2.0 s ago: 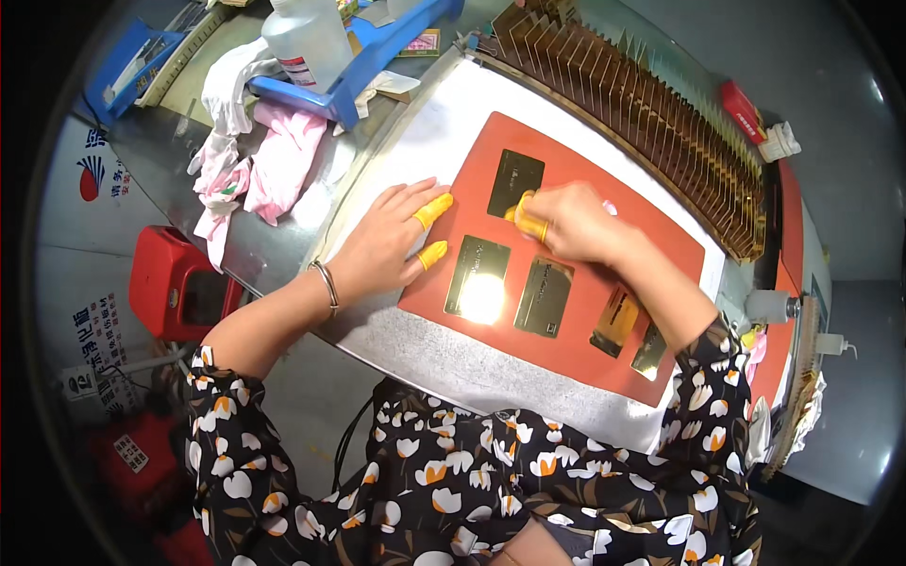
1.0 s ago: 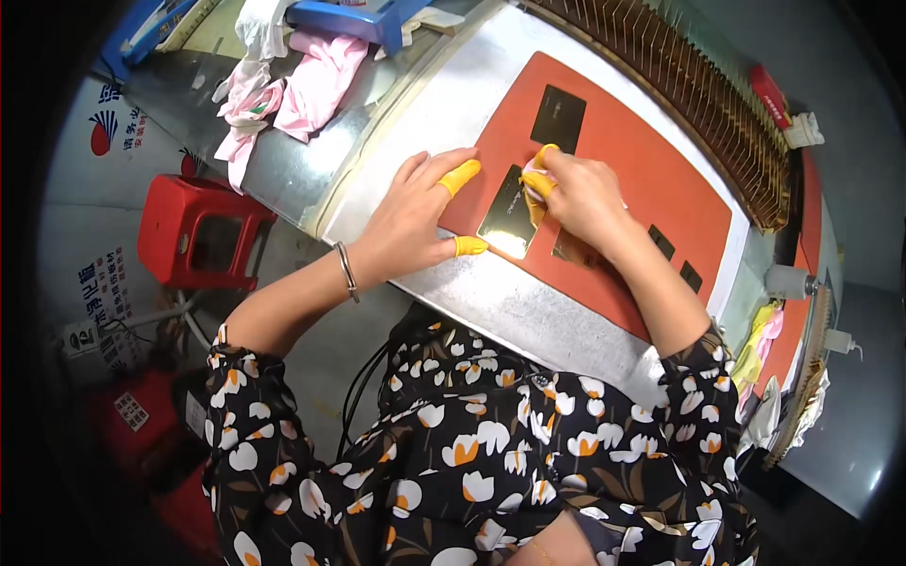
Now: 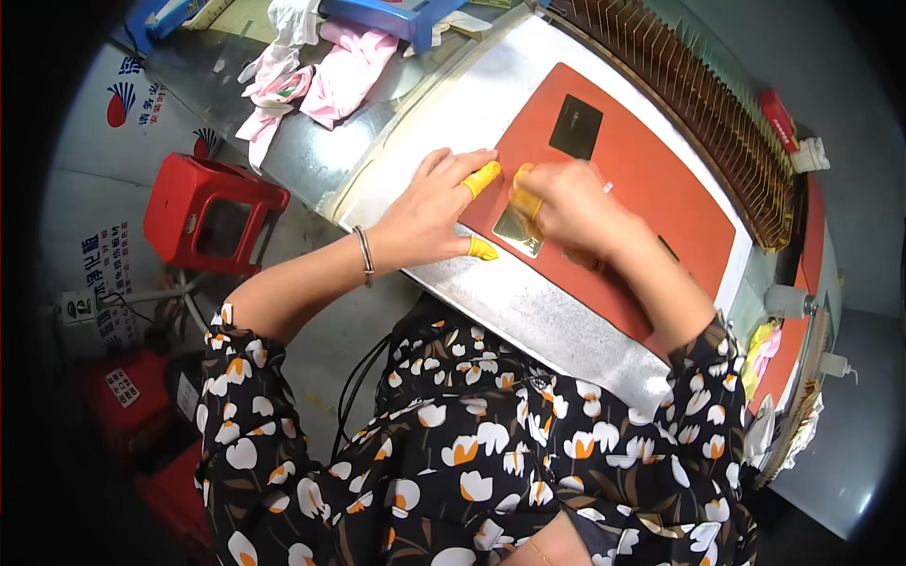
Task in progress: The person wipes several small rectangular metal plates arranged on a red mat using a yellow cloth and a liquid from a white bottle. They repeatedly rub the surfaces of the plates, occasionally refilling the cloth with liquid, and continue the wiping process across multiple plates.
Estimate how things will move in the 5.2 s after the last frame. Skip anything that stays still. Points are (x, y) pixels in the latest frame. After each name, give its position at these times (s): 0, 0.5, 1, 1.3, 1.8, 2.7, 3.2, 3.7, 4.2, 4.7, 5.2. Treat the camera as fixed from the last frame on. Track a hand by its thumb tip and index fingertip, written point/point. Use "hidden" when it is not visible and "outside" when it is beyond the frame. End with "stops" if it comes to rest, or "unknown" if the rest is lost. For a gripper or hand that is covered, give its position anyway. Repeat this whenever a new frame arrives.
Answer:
pink wiping cloth: (522, 187) (496, 232) (540, 209) (529, 232) (515, 225) (559, 150) (559, 123) (634, 195) (550, 157) (663, 187) (575, 215)
left hand: (487, 256)/(498, 169) (482, 255)/(493, 172) (482, 247)/(498, 168) (482, 244)/(497, 170) (482, 244)/(495, 168) (471, 254)/(499, 187) (471, 256)/(500, 188) (496, 264)/(517, 171) (493, 259)/(498, 186) (499, 250)/(512, 164) (554, 260)/(567, 186)
right hand: (520, 211)/(525, 207) (513, 226)/(514, 222) (548, 223)/(553, 223) (537, 251)/(544, 245) (538, 221)/(543, 213) (575, 148)/(579, 144) (559, 135)/(568, 133) (635, 190)/(635, 184) (560, 146)/(561, 141) (661, 179)/(663, 182) (587, 220)/(587, 215)

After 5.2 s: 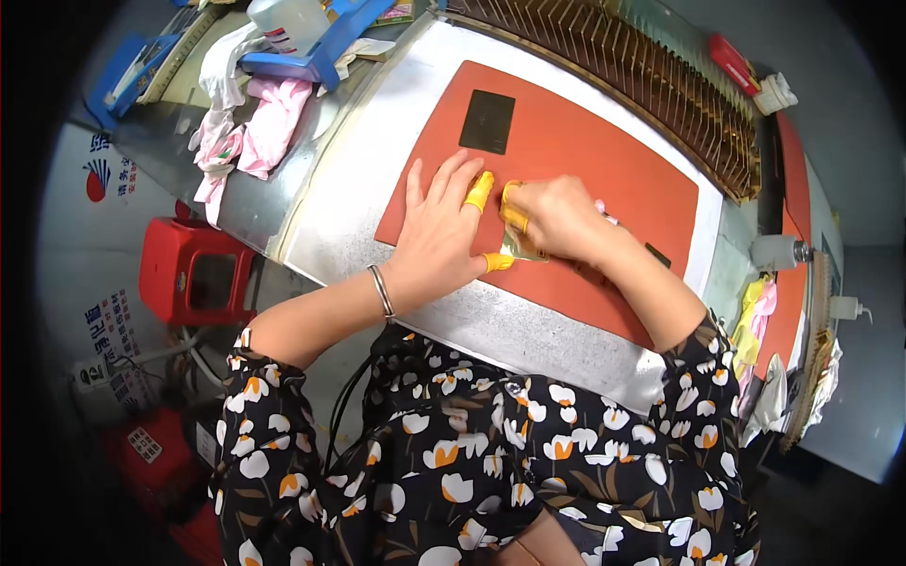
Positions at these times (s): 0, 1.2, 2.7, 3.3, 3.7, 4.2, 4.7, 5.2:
pink wiping cloth: (510, 209) (522, 218) (538, 240) (599, 225) (606, 243) (572, 159) (486, 105) (631, 219)
left hand: (494, 260)/(487, 183) (378, 190)/(388, 158) (377, 192)/(391, 161) (387, 201)/(397, 163) (388, 183)/(401, 148) (474, 168)/(489, 95) (435, 125)/(453, 91) (414, 113)/(441, 87)
right hand: (523, 212)/(522, 206) (539, 230)/(536, 226) (550, 259)/(552, 258) (596, 236)/(598, 235) (612, 245)/(613, 238) (570, 156)/(574, 154) (485, 115)/(491, 111) (630, 212)/(637, 208)

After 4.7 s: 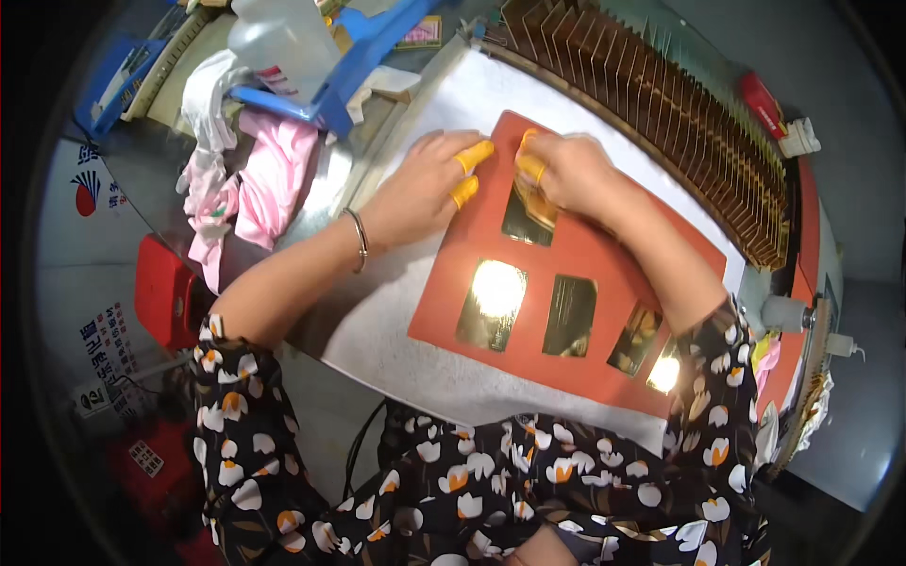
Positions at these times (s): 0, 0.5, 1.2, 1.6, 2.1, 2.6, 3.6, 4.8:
pink wiping cloth: (525, 161) (663, 298) (638, 287) (618, 313) (677, 197) (384, 8) (367, 0) hidden
white squeeze bottle: (286, 50) (286, 50) (286, 50) (286, 50) (286, 50) (303, 31) (306, 25) (285, 37)
left hand: (469, 184)/(491, 145) (444, 166)/(475, 136) (432, 162)/(465, 133) (433, 164)/(468, 137) (316, 85)/(255, 54) (337, 52)/(285, 37) (335, 48)/(289, 39) (668, 539)/(703, 478)
right hand: (524, 175)/(530, 169) (663, 293)/(669, 286) (640, 296)/(637, 291) (631, 311)/(630, 302) (677, 132)/(665, 137) outside outside (656, 311)/(657, 311)

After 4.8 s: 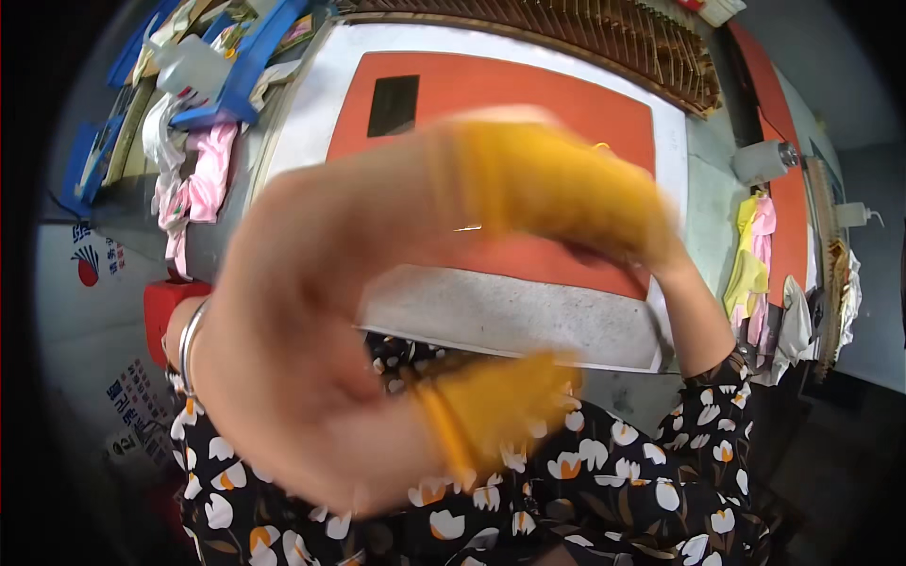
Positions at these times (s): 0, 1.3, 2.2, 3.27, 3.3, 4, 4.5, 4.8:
pink wiping cloth: hidden (530, 206) (562, 278) (590, 207) (593, 204) (590, 233) (624, 219) (603, 241)
left hand: (518, 357)/(565, 239) (289, 146)/(292, 125) (287, 154)/(289, 133) (280, 153)/(286, 130) stops
right hand: (566, 170)/(574, 175) (547, 212)/(546, 209) (566, 291)/(569, 283) (609, 198)/(609, 191) (609, 202)/(609, 196) (602, 229)/(608, 228) (613, 246)/(618, 243) (616, 246)/(615, 242)

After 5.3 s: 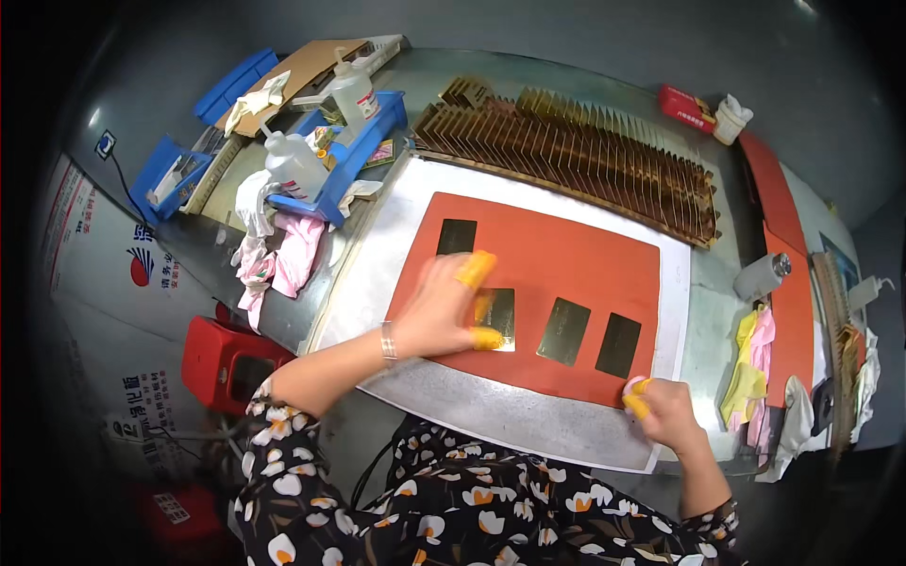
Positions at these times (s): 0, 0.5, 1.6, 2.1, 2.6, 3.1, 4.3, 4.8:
pink wiping cloth: (633, 392) (658, 433) (661, 435) (660, 431) (661, 436) (661, 435) (654, 438) (659, 445)
gold metal plate: (432, 312) (432, 312) (432, 312) (432, 312) (432, 312) (431, 329) (604, 253) (604, 253)
gold metal plate: (497, 317) (497, 317) (497, 317) (492, 322) (501, 240) stops
gold metal plate: (563, 331) (563, 333) (550, 247) stops
gold metal plate: (617, 345) (617, 345) (617, 345) (617, 345) (617, 345) (617, 345) (633, 322) (649, 276)
left hand: (487, 337)/(483, 260) (547, 360)/(564, 297) (441, 211)/(443, 176) (490, 355)/(494, 292) (472, 269)/(475, 195) (426, 364)/(436, 296) (621, 345)/(625, 289) (552, 159)/(559, 127)
right hand: (627, 403)/(632, 400) (652, 422)/(653, 422) (656, 425)/(657, 424) (654, 422)/(656, 422) (657, 425)/(656, 425) (659, 425)/(660, 422) (649, 425)/(649, 425) (658, 428)/(658, 426)

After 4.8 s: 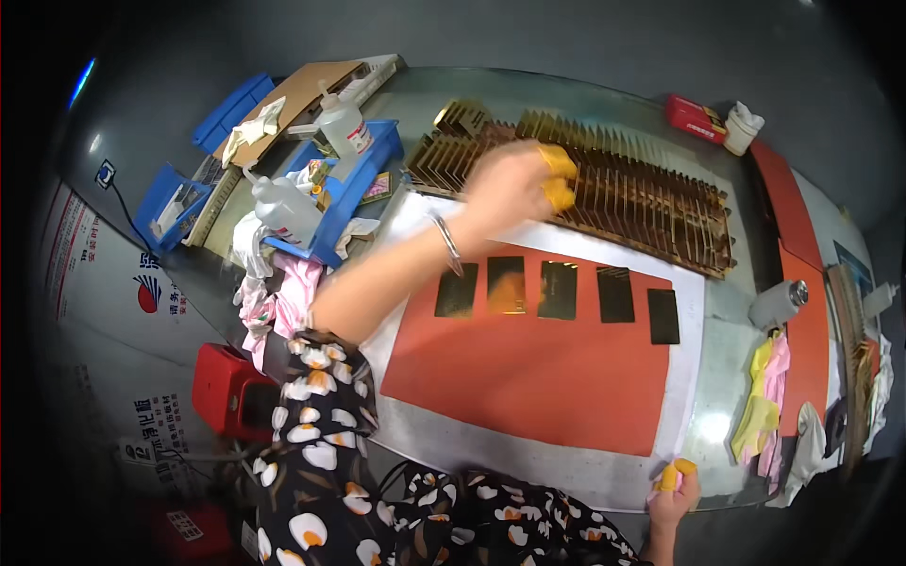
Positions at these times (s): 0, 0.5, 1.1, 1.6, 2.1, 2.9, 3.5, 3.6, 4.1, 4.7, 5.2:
pink wiping cloth: (668, 483) (679, 484) (682, 486) (682, 482) (669, 481) (664, 478) (681, 427) (679, 424) (680, 428) (375, 198) (327, 188)
white squeeze bottle: (287, 211) (287, 211) (287, 211) (287, 211) (287, 211) (287, 211) (287, 211) (287, 211) (287, 211) (302, 196) (305, 197)
gold metal plate: hidden hidden hidden (446, 63) (616, 410) (606, 402) (606, 402) (606, 402) (606, 402) hidden hidden
gold metal plate: hidden hidden hidden (445, 63) (612, 405) (550, 388) stops
gold metal plate: hidden hidden hidden (443, 62) (610, 403) (494, 382) (471, 376) stops
left hand: (560, 195)/(566, 157) (461, 137)/(483, 115) (449, 132)/(465, 111) (441, 84)/(431, 59) (586, 434)/(630, 365) (489, 419)/(511, 338) (445, 390)/(428, 329) (437, 383)/(419, 328) (418, 369)/(397, 317) (325, 211)/(293, 195) (324, 212)/(297, 204)
right hand: (669, 466)/(669, 464) (687, 468)/(686, 466) (689, 472)/(687, 470) (685, 469)/(684, 466) (674, 465)/(673, 462) (669, 462)/(668, 458) (681, 416)/(678, 414) (679, 415)/(678, 414) (685, 405)/(681, 405) (354, 147)/(345, 156) (304, 148)/(293, 148)

